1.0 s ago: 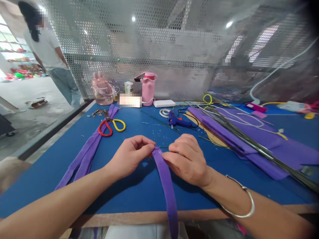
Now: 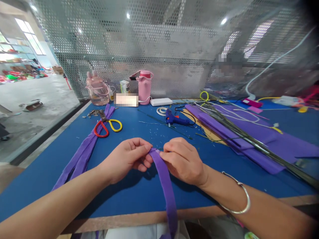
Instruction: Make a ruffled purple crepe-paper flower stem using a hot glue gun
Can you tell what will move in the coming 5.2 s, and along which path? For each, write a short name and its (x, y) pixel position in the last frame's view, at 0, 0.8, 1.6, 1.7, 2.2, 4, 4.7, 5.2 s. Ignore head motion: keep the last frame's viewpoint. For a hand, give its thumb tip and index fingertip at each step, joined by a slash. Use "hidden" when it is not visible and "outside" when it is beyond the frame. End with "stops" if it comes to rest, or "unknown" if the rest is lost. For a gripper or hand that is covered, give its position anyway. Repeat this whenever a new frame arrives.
blue hot glue gun: (177, 119) (177, 119) (177, 119) (177, 119) (177, 119) (177, 119) (180, 113) (174, 141)
purple crepe-paper strip on green wire stem: (163, 171) (164, 172) (164, 174) (161, 176) (157, 178) (153, 177) (153, 167) (152, 166)
left hand: (155, 145)/(151, 151) (150, 142)/(153, 142) (149, 160)/(153, 160) (149, 154)/(153, 153) (147, 160)/(147, 165) (148, 153)/(150, 157) (144, 152)/(151, 155) (145, 153)/(151, 147)
right hand: (161, 156)/(159, 159) (161, 158)/(159, 160) (157, 155)/(153, 155) (156, 158)/(154, 159) (154, 156)/(152, 156) outside (181, 118)/(177, 106) (177, 144)/(177, 151)

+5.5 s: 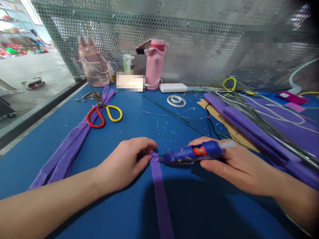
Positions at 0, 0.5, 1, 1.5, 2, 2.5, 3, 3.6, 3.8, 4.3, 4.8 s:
blue hot glue gun: (193, 153) (197, 162) (198, 157) (204, 135) (183, 111) (193, 116) stops
purple crepe-paper strip on green wire stem: (158, 177) (158, 177) (158, 174) (157, 174) (157, 176) (161, 183) (177, 196) (179, 201) (181, 201) (177, 205) (183, 206)
left hand: (149, 156)/(157, 150) (150, 155)/(158, 151) (151, 155)/(157, 152) (150, 155)/(157, 153) (151, 154)/(159, 153) (156, 151)/(154, 144) (164, 167)/(159, 160) (157, 155)/(166, 152) (153, 165)/(163, 154) (166, 158)/(160, 184) (165, 179)/(170, 182)
right hand: (197, 161)/(191, 161) (201, 168)/(190, 163) (200, 166)/(191, 158) (212, 145)/(196, 127) (191, 115)/(183, 108) (183, 173)/(176, 177) (180, 176)/(173, 181) (183, 181)/(176, 183) (182, 177)/(177, 179) (186, 191)/(176, 189) (178, 179)/(176, 181)

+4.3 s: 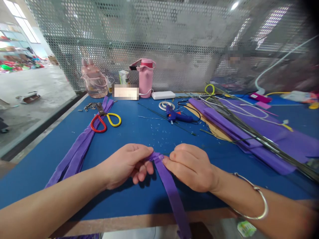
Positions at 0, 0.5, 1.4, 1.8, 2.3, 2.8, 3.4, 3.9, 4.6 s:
blue hot glue gun: (178, 117) (178, 117) (178, 117) (178, 117) (178, 117) (178, 117) (180, 116) (175, 116) (185, 124)
purple crepe-paper strip on green wire stem: (165, 176) (170, 177) (170, 173) (160, 175) (158, 177) (155, 167) stops
left hand: (157, 147)/(154, 166) (156, 161)/(161, 164) (151, 163)/(159, 162) (153, 154)/(156, 158) (150, 155)/(152, 160) (149, 145)/(148, 132) (136, 139)/(146, 141) (146, 145)/(152, 144) (143, 146)/(152, 138)
right hand: (170, 165)/(164, 167) (166, 161)/(164, 161) (165, 156)/(159, 156) (159, 156)/(156, 159) (160, 155)/(157, 158) (176, 132)/(176, 142) (194, 118)/(183, 107) (184, 120)/(175, 111) (189, 129)/(182, 126)

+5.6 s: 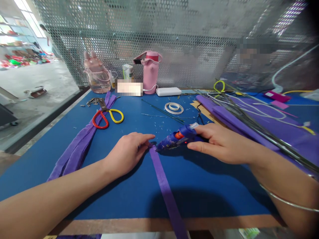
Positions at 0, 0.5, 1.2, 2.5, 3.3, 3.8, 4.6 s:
blue hot glue gun: (178, 138) (180, 141) (180, 115) (193, 118) stops
purple crepe-paper strip on green wire stem: (159, 169) (159, 169) (157, 164) (181, 173) (179, 176) (183, 177) (173, 178)
left hand: (147, 144)/(156, 137) (147, 145)/(155, 138) (147, 142)/(152, 138) (168, 143)/(163, 141) (164, 149)/(161, 149) (159, 158)/(165, 158) (166, 147)/(161, 161)
right hand: (187, 145)/(182, 145) (190, 148)/(181, 146) (189, 119)/(179, 112) (178, 152)/(178, 154) (174, 156)/(173, 158) (174, 147)/(175, 134) (172, 151)/(171, 150)

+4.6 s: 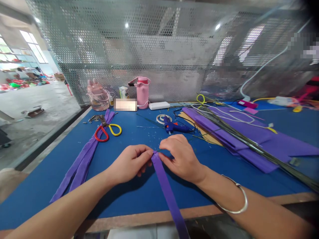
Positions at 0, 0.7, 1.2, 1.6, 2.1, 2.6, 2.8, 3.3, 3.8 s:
purple crepe-paper strip on green wire stem: (161, 173) (163, 172) (160, 175) (154, 173) (155, 172) (160, 173) (160, 174) (152, 171) (148, 175)
left hand: (155, 150)/(153, 162) (150, 155)/(159, 154) (152, 152)/(156, 156) (150, 148)/(154, 148) (143, 140)/(146, 136) (151, 147)/(148, 150) (149, 151)/(149, 154) (144, 146)/(145, 144) (146, 165)/(151, 150)
right hand: (159, 152)/(159, 152) (160, 152)/(158, 154) (158, 153)/(154, 153) (156, 151)/(152, 153) (156, 150)/(153, 152) (154, 151)/(155, 156) (155, 152)/(153, 154) (162, 162)/(153, 151) unknown

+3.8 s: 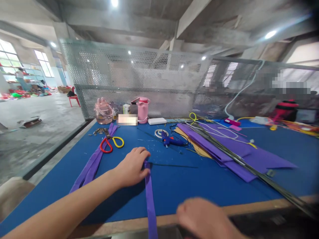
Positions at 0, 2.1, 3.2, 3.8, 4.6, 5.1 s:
blue hot glue gun: (173, 141) (164, 152) (164, 142) (166, 139) stops
purple crepe-paper strip on green wire stem: (149, 183) (151, 179) (150, 180) (155, 162) (156, 168) (163, 168)
left hand: (147, 174)/(151, 160) (144, 165)/(147, 167) (145, 164)/(147, 164) (154, 137)/(153, 141) (153, 146)/(153, 148) (156, 150)/(155, 150)

